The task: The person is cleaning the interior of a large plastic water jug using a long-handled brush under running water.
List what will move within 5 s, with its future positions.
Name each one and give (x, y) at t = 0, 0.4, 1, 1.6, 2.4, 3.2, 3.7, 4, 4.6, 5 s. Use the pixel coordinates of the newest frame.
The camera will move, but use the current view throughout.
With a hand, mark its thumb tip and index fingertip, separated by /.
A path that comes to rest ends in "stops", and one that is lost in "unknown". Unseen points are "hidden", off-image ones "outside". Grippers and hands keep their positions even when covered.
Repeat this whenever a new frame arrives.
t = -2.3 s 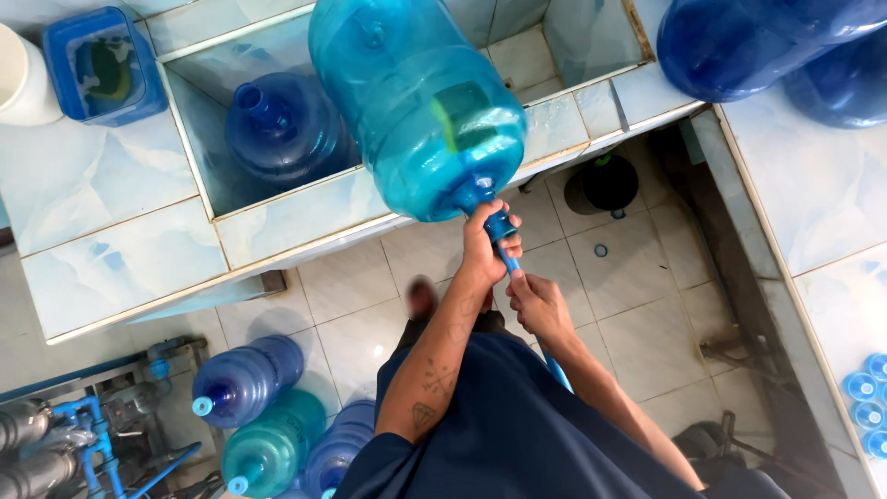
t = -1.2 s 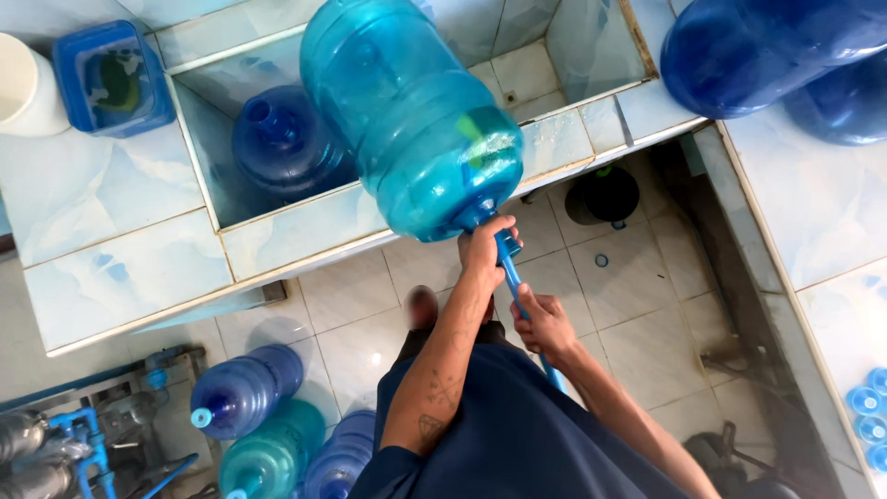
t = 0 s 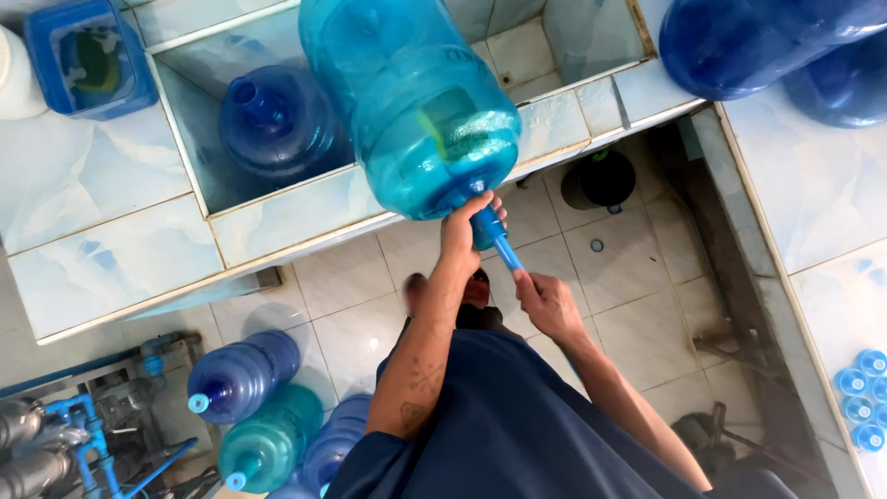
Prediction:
large teal water jug: (412, 100) (406, 105) (402, 107) (397, 104) (421, 94) (418, 100) (428, 98) (431, 97) (425, 99) (403, 110)
long blue-handled sponge brush: (513, 263) (511, 267) (514, 283) (505, 285) (508, 280) (532, 284) (524, 288) (521, 288) (533, 299) (523, 309)
left hand: (493, 192)/(489, 193) (505, 199)/(497, 205) (496, 203)/(489, 198) (483, 204)/(483, 194) (507, 194)/(496, 201) (515, 203)/(500, 202) (519, 201)/(509, 209) (510, 207)/(503, 206) (501, 204)/(495, 198) (508, 220)/(494, 226)
right hand: (517, 270)/(518, 301) (515, 275)/(516, 305) (524, 294)/(528, 330) (517, 294)/(518, 330) (508, 297)/(518, 325) (529, 293)/(547, 316) (525, 301)/(542, 328) (526, 301)/(529, 332) (533, 305)/(545, 342) (524, 324)/(541, 354)

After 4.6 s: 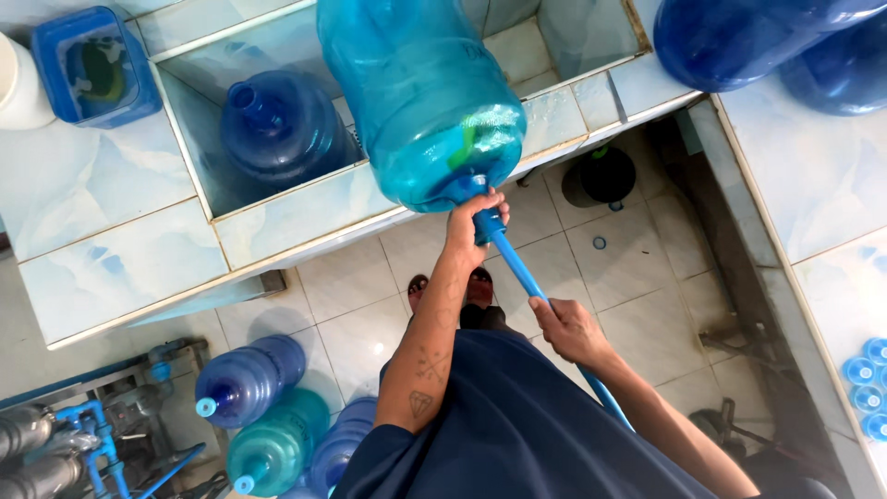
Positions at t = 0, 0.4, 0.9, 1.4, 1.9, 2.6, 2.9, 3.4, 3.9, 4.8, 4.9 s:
large teal water jug: (421, 94) (400, 105) (432, 89) (439, 84) (439, 76) (430, 84) (455, 78) (442, 80) (453, 83) (473, 74) (483, 70)
long blue-handled sponge brush: (534, 290) (523, 300) (547, 290) (550, 290) (543, 287) (550, 290) (541, 287) (556, 285) (556, 291) (579, 287) (603, 281)
left hand: (499, 196)/(493, 190) (506, 212)/(493, 218) (491, 194)/(493, 189) (500, 180)/(503, 173) (495, 182)/(498, 171) (518, 184)/(510, 183) (485, 182)/(498, 161) (517, 192)/(511, 185) (490, 181)/(497, 184) (534, 180)/(534, 160) (549, 168)/(550, 153)
right hand: (533, 296)/(546, 332) (524, 314)/(543, 344) (545, 302)/(565, 337) (547, 292)/(563, 328) (541, 295)/(555, 334) (548, 295)/(565, 329) (546, 294)/(559, 331) (555, 290)/(572, 326) (552, 298)/(572, 334) (587, 295)/(598, 325) (600, 286)/(613, 321)

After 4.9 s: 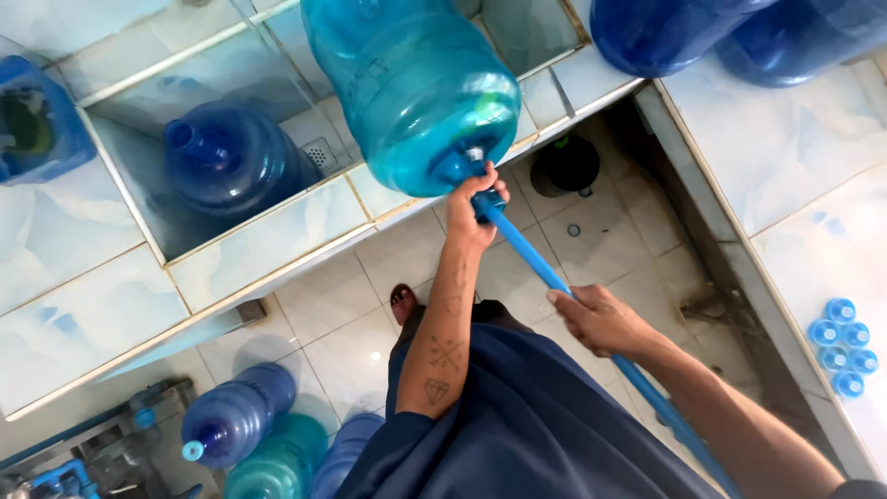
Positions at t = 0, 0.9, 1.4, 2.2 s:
large teal water jug: (413, 86) (420, 44) (408, 35) (383, 63)
long blue-handled sponge brush: (557, 286) (531, 179) (473, 147) (442, 153)
left hand: (494, 176)/(493, 161) (474, 31)/(494, 45) (413, 16)/(449, 24) (372, 70)/(360, 69)
right hand: (554, 291)/(570, 324) (552, 228)/(525, 251) (486, 164)/(466, 195) (445, 151)/(443, 180)

